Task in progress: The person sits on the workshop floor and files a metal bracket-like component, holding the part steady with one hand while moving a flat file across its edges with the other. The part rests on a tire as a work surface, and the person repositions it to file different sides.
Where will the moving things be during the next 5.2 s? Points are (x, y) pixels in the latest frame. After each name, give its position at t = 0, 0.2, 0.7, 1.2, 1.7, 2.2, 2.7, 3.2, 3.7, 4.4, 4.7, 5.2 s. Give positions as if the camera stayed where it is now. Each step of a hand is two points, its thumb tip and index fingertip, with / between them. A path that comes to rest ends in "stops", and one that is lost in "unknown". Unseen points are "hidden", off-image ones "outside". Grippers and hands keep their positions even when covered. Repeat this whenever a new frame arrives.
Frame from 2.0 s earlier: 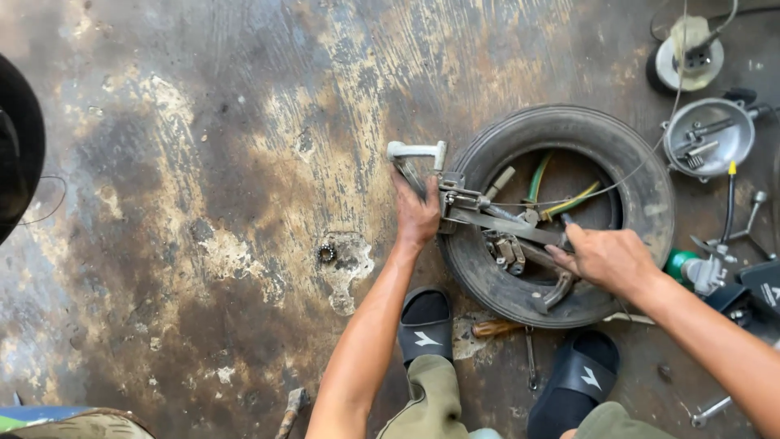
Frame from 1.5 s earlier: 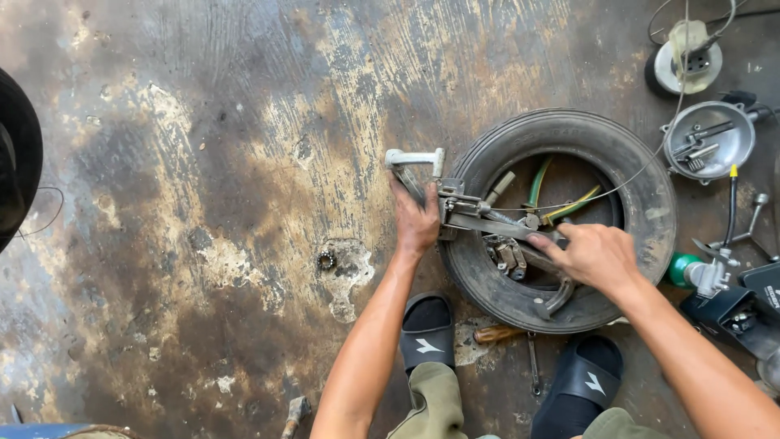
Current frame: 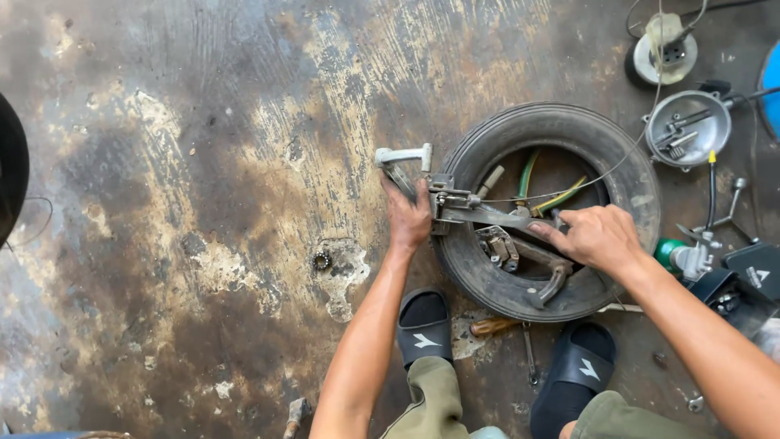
right hand: (542, 228)/(571, 235) (524, 227)/(556, 231) (532, 232)/(563, 239) (534, 231)/(565, 238) (517, 235)/(547, 237) (532, 236)/(563, 242) (533, 229)/(561, 220) (526, 221)/(559, 222) (543, 225)/(574, 223) (535, 229)/(559, 220) (543, 230)/(567, 223) (541, 222)/(567, 219)

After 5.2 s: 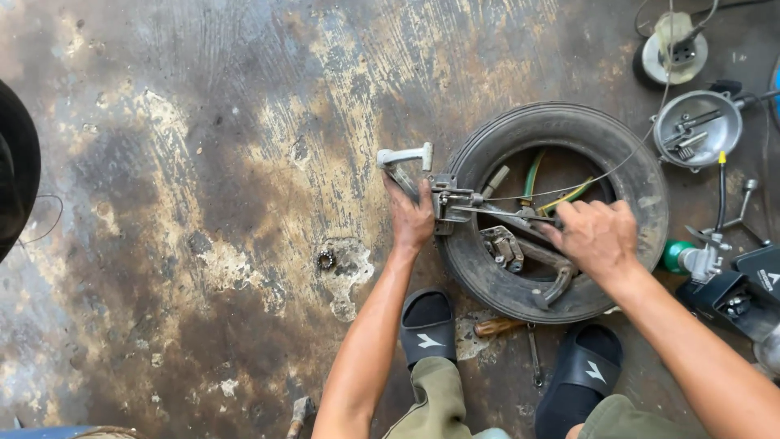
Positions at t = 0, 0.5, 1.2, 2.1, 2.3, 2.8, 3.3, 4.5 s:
metal pedal bracket with attached cable: (425, 185) (424, 189) (396, 191) (388, 189) (403, 195) (450, 203) (516, 244) (568, 375)
flat file with black and yellow handle: (529, 217) (539, 224) (562, 218) (518, 208) (534, 217) (613, 271) (677, 308) (715, 355)
left hand: (427, 182)/(381, 168) (424, 184)/(386, 164) (395, 190)/(350, 181) (388, 195)/(368, 194) (405, 206)/(378, 196) (452, 210)/(424, 191) (525, 268)/(500, 246) (565, 406)/(533, 360)
right hand: (544, 223)/(570, 219) (554, 230)/(580, 226) (567, 234)/(582, 229) (516, 233)/(519, 236) (522, 252)/(529, 253) (597, 314)/(591, 296) (646, 352)/(622, 331) (625, 379)/(652, 366)

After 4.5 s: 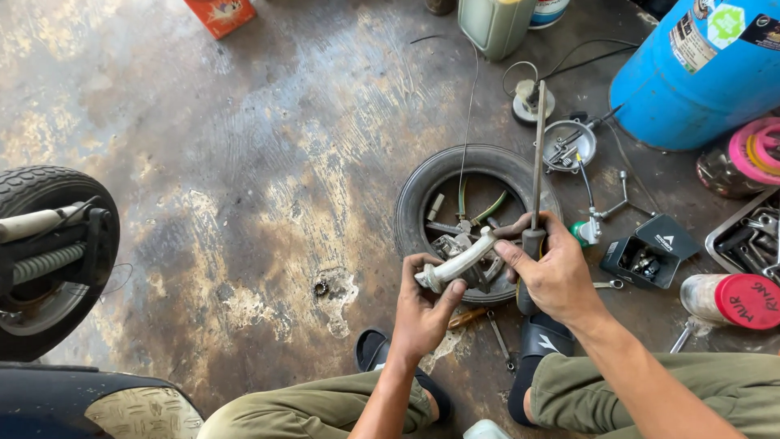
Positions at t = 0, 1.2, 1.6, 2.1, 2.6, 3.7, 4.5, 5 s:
metal pedal bracket with attached cable: (461, 260) (478, 268) (482, 268) (479, 269) (475, 262) (424, 240) (421, 247) (429, 246)
flat file with black and yellow handle: (536, 201) (554, 203) (550, 208) (542, 210) (537, 209) (448, 260) (439, 258) (487, 211)
left hand: (465, 285)/(440, 265) (505, 316)/(483, 291) (506, 318)/(480, 289) (496, 310)/(465, 289) (488, 301)/(463, 275) (424, 260)/(414, 227) (427, 266)/(412, 234) (423, 265)/(418, 232)
right hand: (496, 246)/(511, 231) (527, 256)/(534, 234) (522, 253)/(532, 236) (514, 248)/(523, 236) (498, 235)/(514, 227) (466, 297)/(456, 270) (449, 289)/(447, 266) (490, 254)/(495, 234)

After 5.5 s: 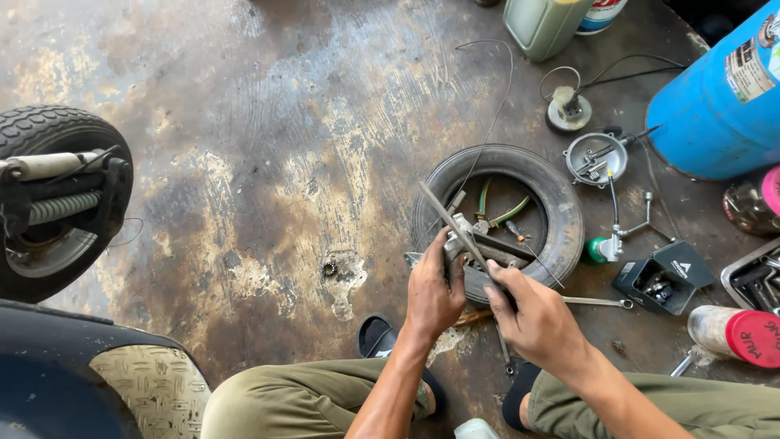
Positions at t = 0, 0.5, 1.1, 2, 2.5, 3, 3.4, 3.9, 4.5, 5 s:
metal pedal bracket with attached cable: (456, 238) (456, 242) (453, 244) (419, 246) (426, 237) (441, 245) (441, 247) (446, 243) (437, 242) (439, 240)
flat file with black and yellow handle: (479, 259) (476, 257) (493, 239) (491, 254) (483, 258) (474, 263) (480, 257) (479, 263) (461, 268) (476, 251)
left hand: (459, 261)/(448, 229) (456, 260)/(449, 229) (456, 258)/(446, 228) (394, 229)/(374, 219) (425, 231)/(417, 210) (402, 235)/(389, 242) (399, 237)/(390, 237) (415, 238)/(400, 241) (407, 239)/(394, 251) (401, 242)/(388, 250)
right hand: (491, 293)/(493, 275) (484, 290)/(489, 273) (500, 276)/(496, 269) (489, 288)/(484, 274) (487, 299)/(489, 278) (474, 299)/(479, 280) (475, 295)/(479, 278) (472, 299)/(472, 282) (466, 300)/(469, 286) (482, 283)/(486, 271)

